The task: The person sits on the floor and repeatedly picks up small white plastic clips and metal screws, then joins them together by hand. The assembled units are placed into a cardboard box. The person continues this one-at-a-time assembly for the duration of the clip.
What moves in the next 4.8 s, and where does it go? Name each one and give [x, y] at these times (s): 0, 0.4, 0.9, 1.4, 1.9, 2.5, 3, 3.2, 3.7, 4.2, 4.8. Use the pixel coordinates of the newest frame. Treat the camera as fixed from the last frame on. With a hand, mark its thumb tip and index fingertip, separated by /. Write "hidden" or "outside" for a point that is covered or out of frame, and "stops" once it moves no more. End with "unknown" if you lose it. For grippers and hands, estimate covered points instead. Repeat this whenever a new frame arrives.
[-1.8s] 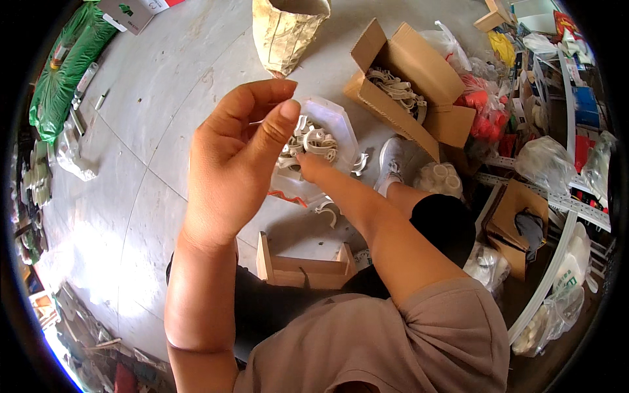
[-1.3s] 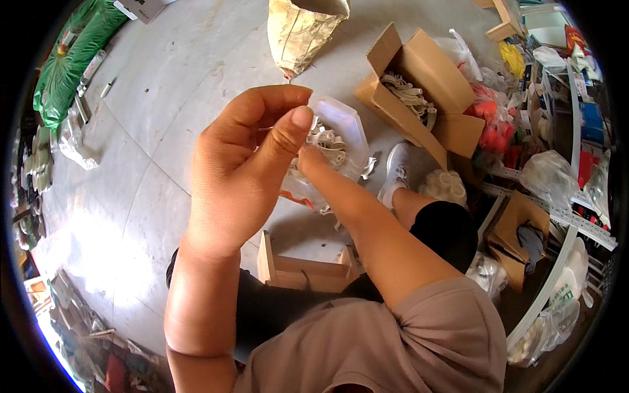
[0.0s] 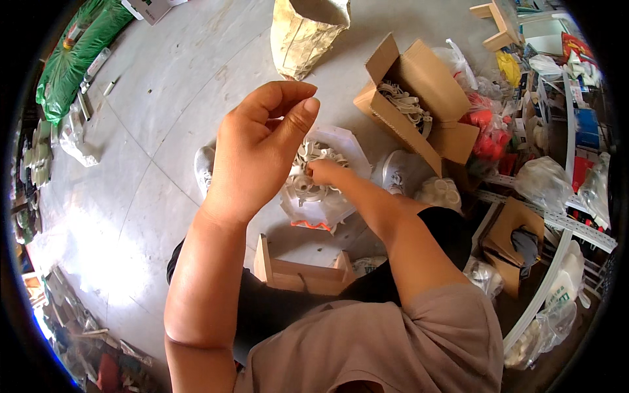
white curved plastic pipe clip: [305, 172] [326, 149] [398, 131] [406, 121] [401, 122] [412, 127] [418, 132] [431, 126] [445, 113] [406, 119] [394, 121]
left hand: [314, 104]/[312, 97] [328, 88]/[323, 82] [363, 86]/[366, 91] [380, 88]/[373, 98] [375, 90]/[374, 90] [378, 103]/[381, 85] [397, 98]/[390, 93] [386, 85]/[383, 81] [406, 124]/[409, 116] [377, 94]/[377, 105] [372, 96]/[369, 108]
right hand: [312, 180]/[310, 174] [335, 160]/[333, 153] [410, 118]/[387, 108] [404, 98]/[399, 105] [400, 105]/[391, 106] [403, 106]/[399, 111] [417, 104]/[409, 115] [443, 87]/[430, 104] [452, 89]/[435, 91] [416, 112]/[397, 109] [391, 124]/[388, 134]

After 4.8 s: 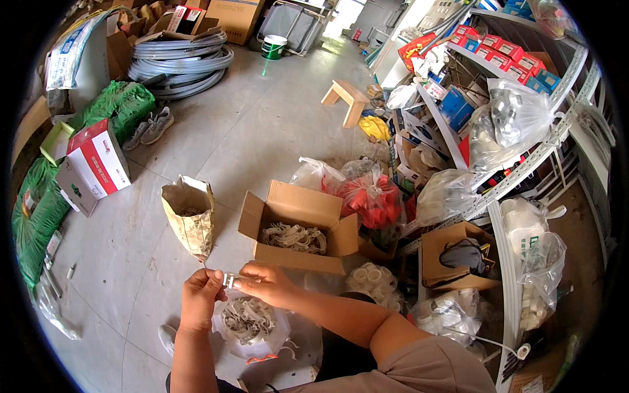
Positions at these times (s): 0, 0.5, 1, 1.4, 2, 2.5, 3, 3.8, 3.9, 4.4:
translucent octagonal plastic tub: [253, 322] [253, 322] [253, 322] [253, 322] [253, 322] [253, 322] [219, 295] stops
white curved plastic pipe clip: [236, 281] [234, 281] [237, 276] [248, 277] [307, 219] [311, 229] stops
white curved plastic pipe clip: hidden hidden hidden hidden hidden hidden hidden [223, 296] [216, 286] [206, 299]
left hand: [218, 273]/[221, 279] [217, 275]/[216, 270] [216, 274]/[212, 264] [221, 276]/[220, 271] [189, 272]/[194, 268] [174, 278]/[180, 276] [157, 279]/[163, 277] [115, 256]/[119, 251] [115, 254]/[119, 250] [160, 276]/[165, 273]
right hand: [236, 283]/[243, 287] [235, 284]/[240, 285] [237, 282]/[241, 283] [241, 285]/[246, 287] [294, 226]/[299, 220] [265, 298]/[271, 289] [242, 277]/[246, 273] [227, 296]/[226, 290] [228, 292]/[223, 286] [206, 285]/[200, 287]

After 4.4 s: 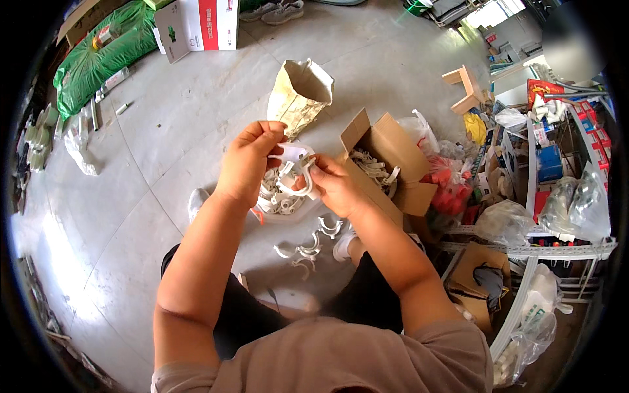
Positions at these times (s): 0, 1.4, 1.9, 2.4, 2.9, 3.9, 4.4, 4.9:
white curved plastic pipe clip: [301, 180] [341, 157] [341, 164] [348, 161] [367, 153] [336, 149] stops
left hand: [277, 131]/[283, 130] [327, 137]/[327, 139] [320, 146]/[322, 130] [332, 134]/[331, 143] [330, 145]/[333, 145] [326, 137]/[329, 140] [329, 134]/[331, 130] [327, 135]/[326, 126]
right hand: [312, 166]/[302, 165] [343, 148]/[335, 154] [350, 148]/[336, 147] [356, 145]/[347, 153] [382, 127]/[369, 134] [338, 154]/[341, 158] stops

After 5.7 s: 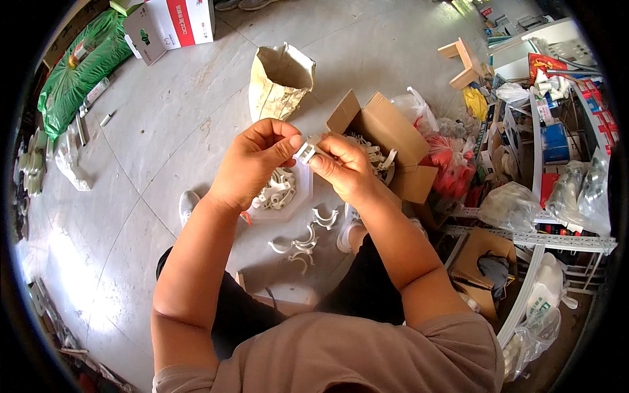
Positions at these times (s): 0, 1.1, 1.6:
left hand: [295, 137]/[295, 136] [240, 140]/[248, 136] [222, 132]/[231, 130]
right hand: [310, 158]/[314, 158] [297, 171]/[295, 169] [283, 191]/[280, 179]

